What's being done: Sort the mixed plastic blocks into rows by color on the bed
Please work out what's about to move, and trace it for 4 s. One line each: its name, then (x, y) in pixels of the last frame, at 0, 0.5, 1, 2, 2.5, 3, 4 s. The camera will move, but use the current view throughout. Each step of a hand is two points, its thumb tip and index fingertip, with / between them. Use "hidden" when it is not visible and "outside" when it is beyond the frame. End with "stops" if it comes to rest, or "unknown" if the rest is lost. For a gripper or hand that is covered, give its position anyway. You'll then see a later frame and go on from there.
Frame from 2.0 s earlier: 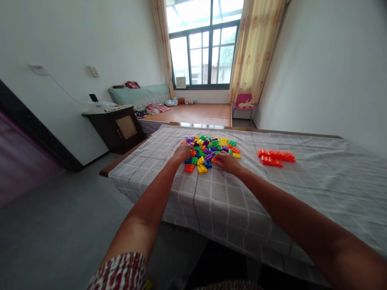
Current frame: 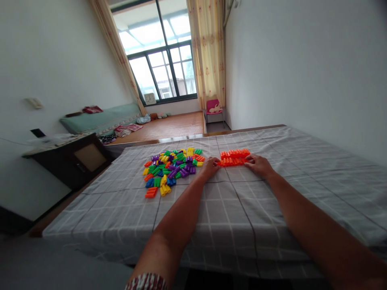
orange block: (151, 193) (151, 193) (151, 193) (151, 193) (151, 193) (152, 193) (218, 159)
orange block: (199, 159) (199, 159) (199, 159) (199, 159) (200, 158) (201, 157) (251, 154)
left hand: (218, 168)/(219, 163) (219, 167)/(221, 161) (180, 181)/(182, 178) (167, 184)/(174, 177) (156, 173)/(163, 169) (151, 198)/(157, 191) (216, 164)/(219, 157)
right hand: (245, 164)/(246, 162) (247, 158)/(248, 159) (247, 157)/(246, 158) (195, 176)/(190, 163) (200, 164)/(197, 162) (200, 162)/(199, 158) (249, 153)/(252, 151)

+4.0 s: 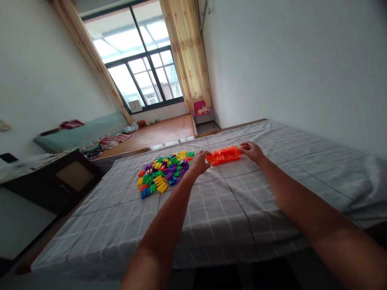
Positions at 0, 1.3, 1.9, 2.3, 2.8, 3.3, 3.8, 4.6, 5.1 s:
orange block: (210, 159) (212, 159) (214, 161) (214, 161) (215, 162) (217, 164) hidden hidden hidden
orange block: (141, 173) (141, 173) (141, 173) (141, 173) (141, 173) (141, 173) (142, 176) (134, 177) (178, 153)
orange block: hidden hidden hidden hidden hidden hidden hidden (183, 160) (244, 148)
left hand: (209, 163)/(211, 156) (212, 164)/(216, 157) (213, 164)/(218, 160) (214, 163)/(219, 160) (217, 163)/(219, 159) (166, 165)/(169, 161) (145, 176)/(149, 175) (130, 181)/(134, 175) (178, 158)/(180, 151)
right hand: (238, 149)/(240, 147) (232, 158)/(232, 154) (235, 156)/(234, 154) (238, 157)/(233, 155) (240, 157)/(235, 155) (245, 152)/(240, 151) (173, 173)/(169, 173) (179, 167)/(178, 158) (243, 151)/(242, 146)

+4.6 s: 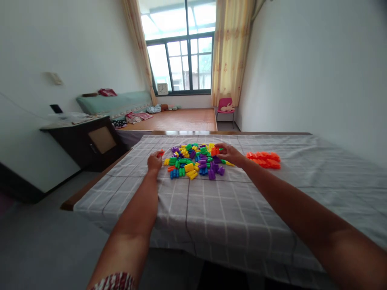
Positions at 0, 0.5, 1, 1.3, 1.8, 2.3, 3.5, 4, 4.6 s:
row of orange blocks: (264, 160) (264, 160) (264, 160) (264, 160) (264, 160) (264, 160) (259, 157) (255, 151) (259, 151)
orange block: (161, 154) (211, 143) (254, 158) (255, 159) (251, 160) (246, 164) hidden hidden hidden
orange block: (215, 151) (283, 157) (280, 162) (278, 162) (278, 164) (278, 164) hidden hidden hidden
left hand: (159, 157)/(162, 152) (213, 148)/(217, 141) (262, 162)/(264, 157) (263, 163)/(264, 158) (262, 160)/(263, 156) (203, 162)/(203, 157) (253, 165)/(248, 149) (251, 158)/(245, 144) (247, 160)/(248, 145)
right hand: (215, 157)/(214, 148) (286, 160)/(284, 155) (285, 167)/(279, 162) (285, 166)/(281, 161) (289, 165)/(282, 160) (291, 164)/(286, 160) (259, 164)/(264, 150) (256, 158)/(261, 145) (266, 160)/(266, 147)

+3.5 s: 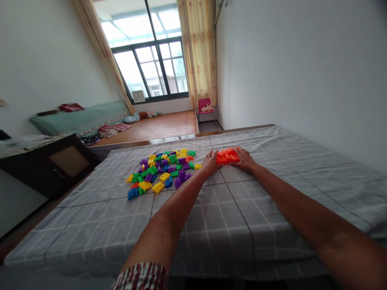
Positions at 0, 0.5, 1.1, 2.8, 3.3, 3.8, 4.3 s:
yellow block: (158, 187) (158, 187) (158, 187) (156, 195) (210, 170) (217, 168) (218, 169)
yellow block: (164, 176) (164, 176) (164, 176) (167, 177) (222, 166) (227, 167) (225, 168)
left hand: (223, 165)/(217, 151) (221, 159)/(215, 146) (217, 161)/(218, 147) (149, 199)/(160, 191) (211, 175)/(209, 166) (217, 172)/(215, 164) (220, 175)/(216, 162)
right hand: (229, 163)/(233, 149) (226, 158)/(231, 144) (235, 158)/(235, 145) (169, 180)/(161, 175) (223, 170)/(220, 164) (229, 171)/(225, 164) (226, 169)/(225, 164)

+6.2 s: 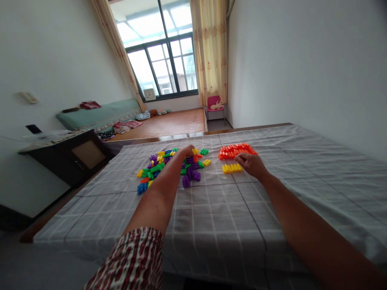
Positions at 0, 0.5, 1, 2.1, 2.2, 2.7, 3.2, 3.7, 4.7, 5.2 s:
yellow block: (195, 151) (194, 151) (218, 155) (220, 169) stops
yellow block: (200, 149) (212, 153) (227, 157) (248, 165) (247, 166) (250, 168) (250, 165) (247, 167) stops
yellow block: (207, 162) (207, 162) (207, 162) (207, 162) (207, 162) (207, 162) (205, 161) (204, 160) (223, 166) hidden
left hand: (194, 158)/(195, 149) (195, 157)/(192, 150) (227, 159)/(220, 155) (223, 173)/(221, 165) (221, 169)/(219, 162) (206, 161)/(208, 160) (221, 172)/(222, 166) (202, 162)/(205, 160) (227, 170)/(225, 162) (168, 164)/(169, 161)
right hand: (236, 158)/(237, 161) (235, 159)/(236, 162) (232, 159)/(227, 154) (246, 169)/(245, 163) (244, 165)/(246, 162) (244, 163)/(246, 162) (249, 170)/(244, 163) (248, 160)/(246, 158) (243, 160)/(240, 160) (242, 161)/(240, 159)

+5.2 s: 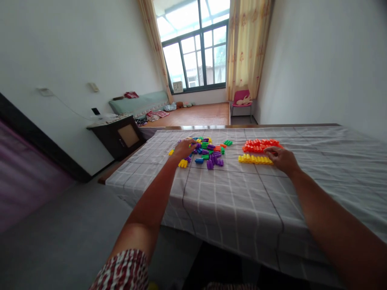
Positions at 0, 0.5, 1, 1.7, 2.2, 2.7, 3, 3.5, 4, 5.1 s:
yellow block: hidden hidden (192, 146) (223, 144) (264, 150) (260, 156) (260, 156) (259, 156) (259, 156) hidden
yellow block: hidden hidden hidden hidden hidden (189, 141) (189, 141) (189, 141) (188, 141) (244, 156)
left hand: (196, 145)/(197, 143) (191, 145)/(192, 142) (192, 151)/(194, 145) (222, 152)/(229, 142) (253, 155)/(261, 145) (242, 160)/(247, 154) (242, 161)/(247, 155) (231, 147)/(234, 143) (196, 147)/(191, 147) (243, 160)/(244, 155)

